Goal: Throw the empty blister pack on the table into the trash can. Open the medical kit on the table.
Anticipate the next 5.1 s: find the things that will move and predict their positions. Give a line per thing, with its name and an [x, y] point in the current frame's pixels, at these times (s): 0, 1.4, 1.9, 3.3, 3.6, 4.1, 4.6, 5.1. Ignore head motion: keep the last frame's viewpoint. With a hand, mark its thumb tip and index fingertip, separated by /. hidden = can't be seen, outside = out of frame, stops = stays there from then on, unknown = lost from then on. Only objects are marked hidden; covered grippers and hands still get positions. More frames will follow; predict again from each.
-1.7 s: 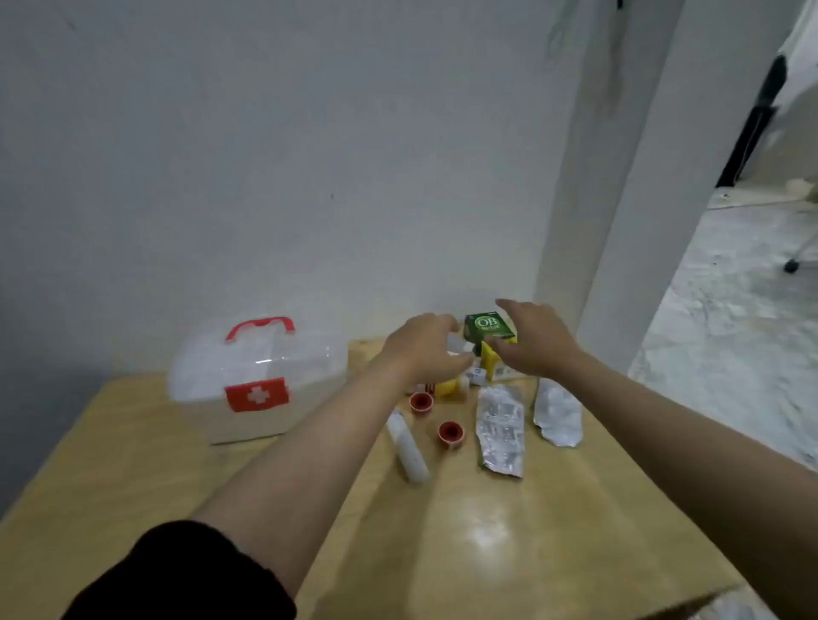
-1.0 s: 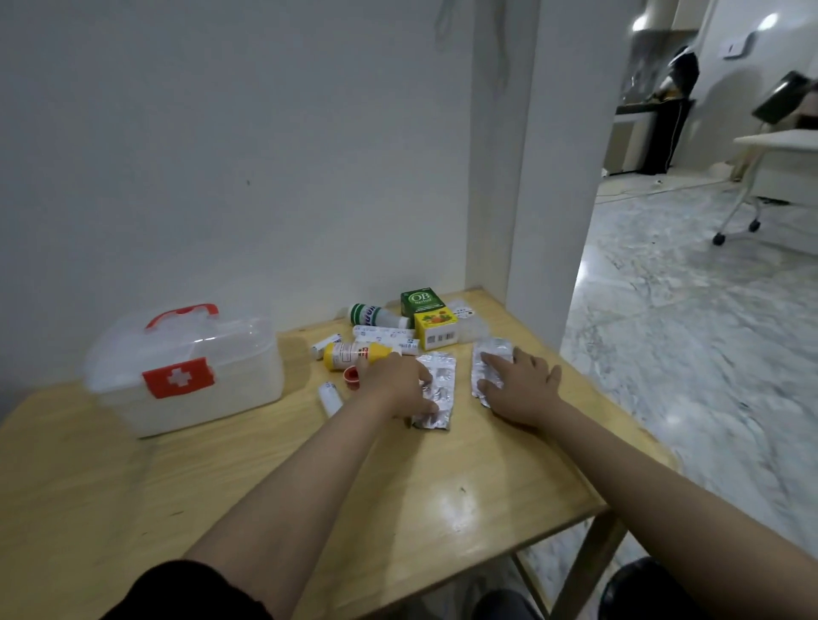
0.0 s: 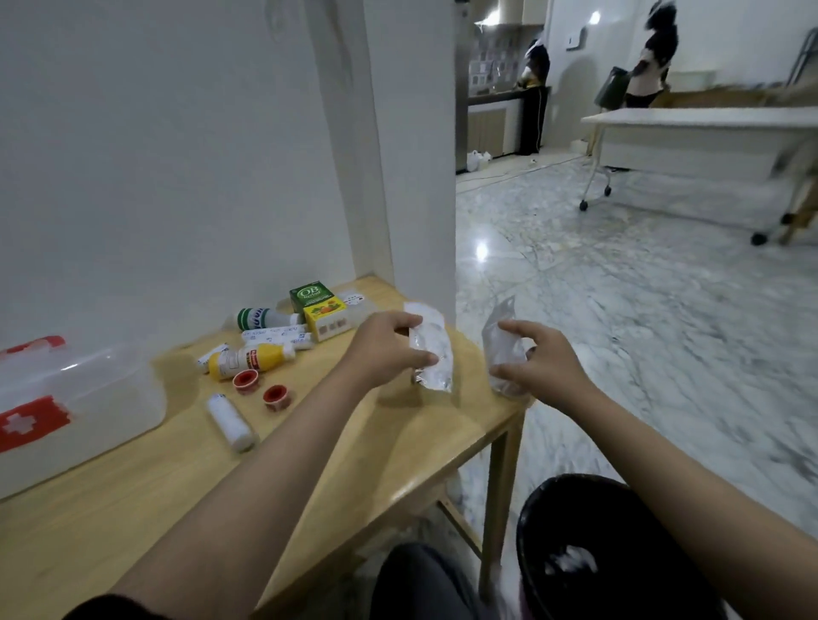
silver blister pack: [431, 345] [587, 579] [587, 579] hidden hidden hidden hidden hidden
silver blister pack: [504, 345] [603, 609] [603, 609] hidden hidden hidden hidden hidden
translucent medical kit with red latch: [61, 412] [61, 412] [61, 412] [74, 403] [65, 403] [66, 406] [78, 402] [83, 396]
left hand: [436, 361]/[419, 321] [644, 526]/[608, 468] [583, 371]/[544, 314] [25, 434]/outside outside outside [27, 419]/outside [22, 425]/outside
right hand: [489, 371]/[499, 323] [643, 528]/[664, 503] [586, 373]/[608, 338] [79, 383]/[60, 353] [90, 380]/[78, 350] [105, 392]/[63, 374] [64, 299]/[61, 284] [65, 281]/[96, 234]

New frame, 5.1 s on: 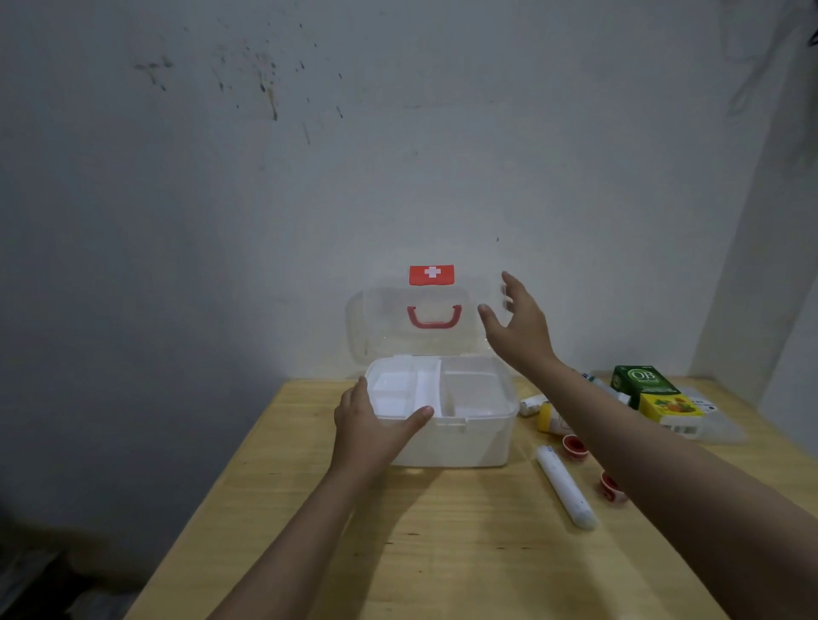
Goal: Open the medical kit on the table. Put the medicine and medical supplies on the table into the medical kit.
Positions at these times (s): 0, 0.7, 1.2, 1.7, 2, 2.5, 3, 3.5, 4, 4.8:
yellow bottle with white cap: [552, 419] [552, 419] [578, 423] [587, 393] [527, 357] [466, 406] stops
green and yellow medicine box: [656, 398] [656, 398] [656, 398] [656, 398] [656, 398] [656, 398] [656, 398] [652, 391] [553, 350] [457, 390]
right hand: [478, 307]/[504, 275] [537, 348]/[534, 334] [617, 442]/[602, 418] [618, 384]/[614, 374] [563, 334]/[566, 320] [463, 393]/[460, 382] [585, 382]/[585, 375] [657, 415]/[675, 403] [591, 356]/[587, 335] [477, 399]/[469, 382]

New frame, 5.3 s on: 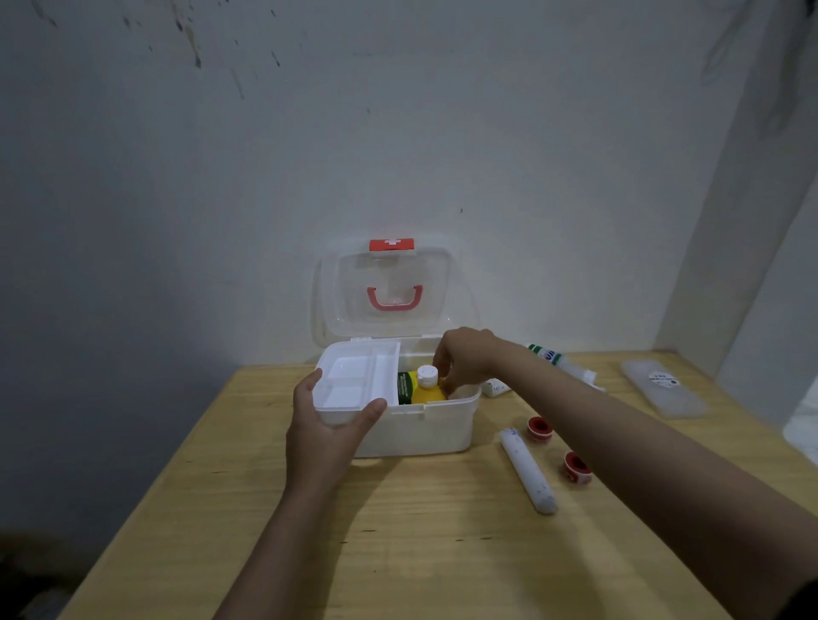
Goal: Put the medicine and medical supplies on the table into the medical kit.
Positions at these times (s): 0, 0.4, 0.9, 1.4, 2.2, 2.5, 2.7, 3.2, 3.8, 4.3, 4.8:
flat clear plastic case: [662, 386] [662, 386] [662, 386] [662, 386] [662, 386] [662, 386] [662, 386] [666, 386] [559, 312] [426, 357] [408, 371]
right hand: [439, 394]/[431, 377] [435, 388]/[422, 374] [428, 341]/[425, 338] [432, 379]/[419, 369] [428, 370]/[417, 361] [524, 336]/[517, 330] [605, 371]/[600, 363] [669, 410]/[675, 394] [564, 323]/[568, 307] [446, 365]/[442, 349] [424, 376]/[420, 368]

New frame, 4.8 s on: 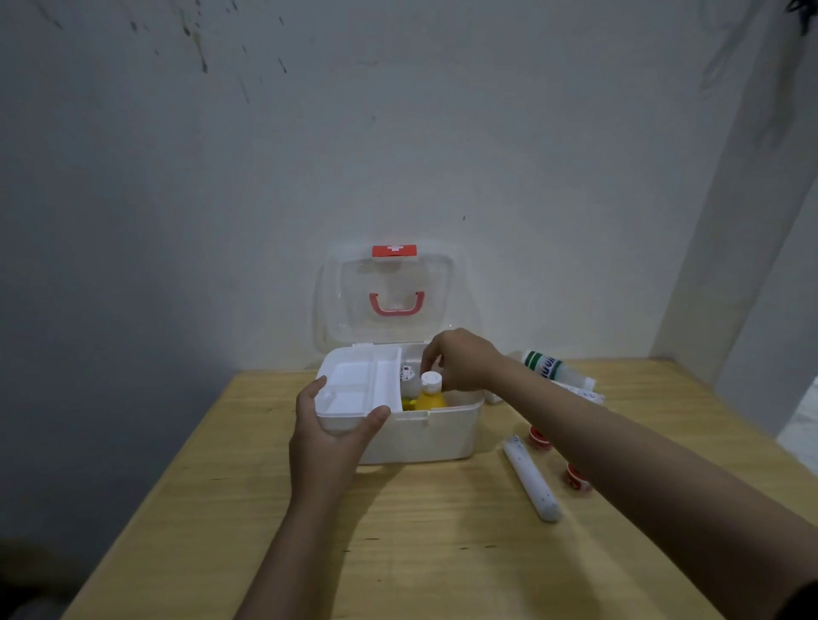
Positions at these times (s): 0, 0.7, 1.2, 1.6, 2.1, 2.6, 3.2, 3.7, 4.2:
pair of wrapped gauze rolls: [582, 394] [582, 394] [582, 394] [581, 403] [580, 400] [574, 398] [567, 396] [561, 394] [532, 332]
right hand: [426, 382]/[422, 374] [421, 377]/[413, 370] [534, 362]/[528, 352] [592, 426]/[587, 404] [581, 427]/[581, 403] [579, 423]/[578, 401] [568, 425]/[572, 402] [563, 418]/[563, 398] [546, 345]/[543, 327]

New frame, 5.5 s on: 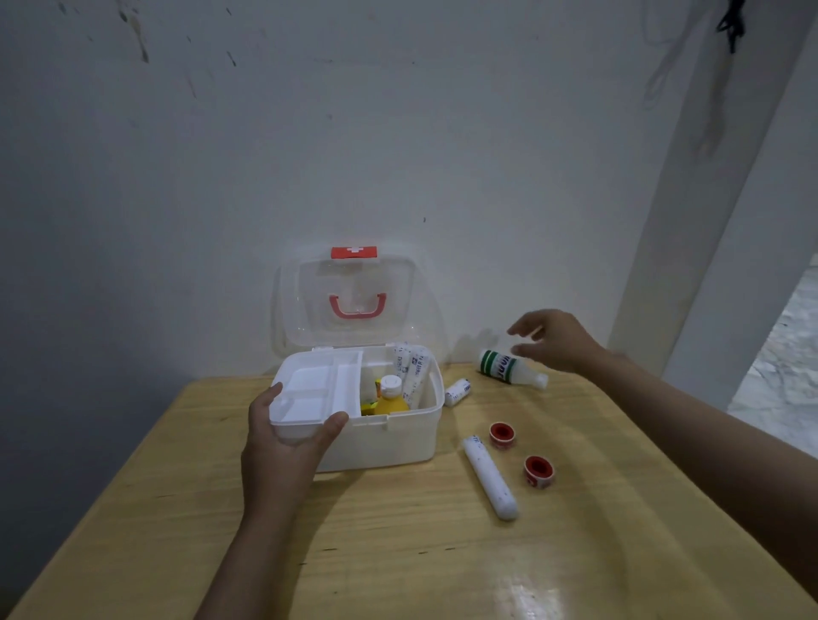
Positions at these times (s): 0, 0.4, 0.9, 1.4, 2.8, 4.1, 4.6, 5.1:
white bottle with green label: [511, 369] [510, 370] [505, 325] [426, 367] [417, 384] stops
pair of red tape rolls: [520, 454] [520, 454] [520, 454] [520, 454] [515, 447] [311, 359] [307, 374] [307, 374]
right hand: [513, 350]/[510, 335] [539, 391]/[539, 375] [537, 331]/[540, 315] [444, 336]/[433, 324] [516, 461]/[502, 430] [296, 360]/[313, 360] [302, 364]/[305, 345] [462, 443]/[464, 435]

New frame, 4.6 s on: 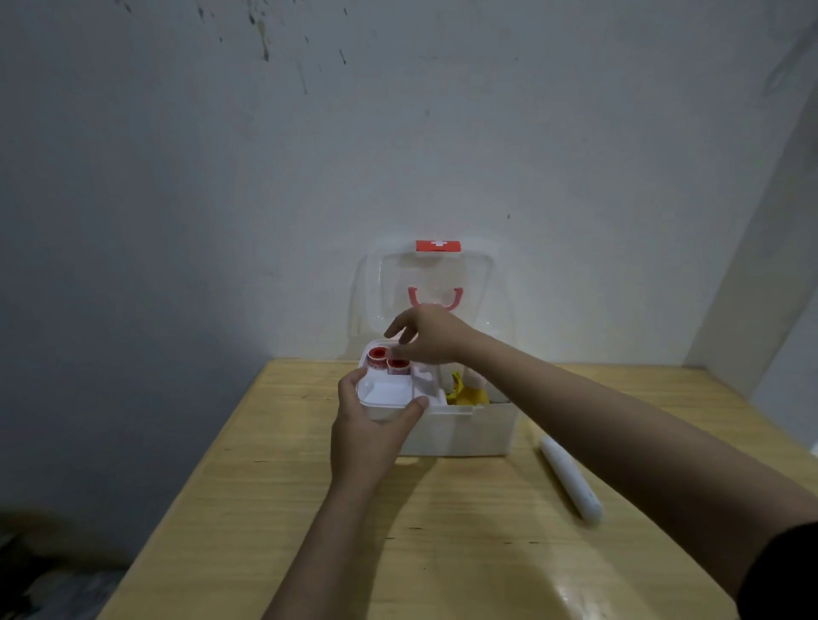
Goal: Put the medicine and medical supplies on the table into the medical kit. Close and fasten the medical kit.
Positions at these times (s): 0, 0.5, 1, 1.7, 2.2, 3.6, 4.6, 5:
long white bandage roll: [570, 478] [570, 482] [574, 401] [427, 380] stops
small wrapped gauze roll: [531, 391] [531, 391] [531, 391] [531, 391] [531, 391] [386, 387] stops
left hand: [423, 399]/[366, 363] [423, 397]/[366, 363] [421, 397]/[365, 363] [422, 398]/[369, 361] [420, 399]/[364, 363] [422, 398]/[370, 360] [424, 400]/[367, 363] [425, 399]/[347, 354]
right hand: [386, 350]/[387, 333] [547, 440]/[549, 433] [571, 417]/[574, 389] [402, 363]/[423, 362] [529, 340]/[529, 343] [384, 383]/[392, 375] [494, 284]/[527, 251] [498, 359]/[520, 303]

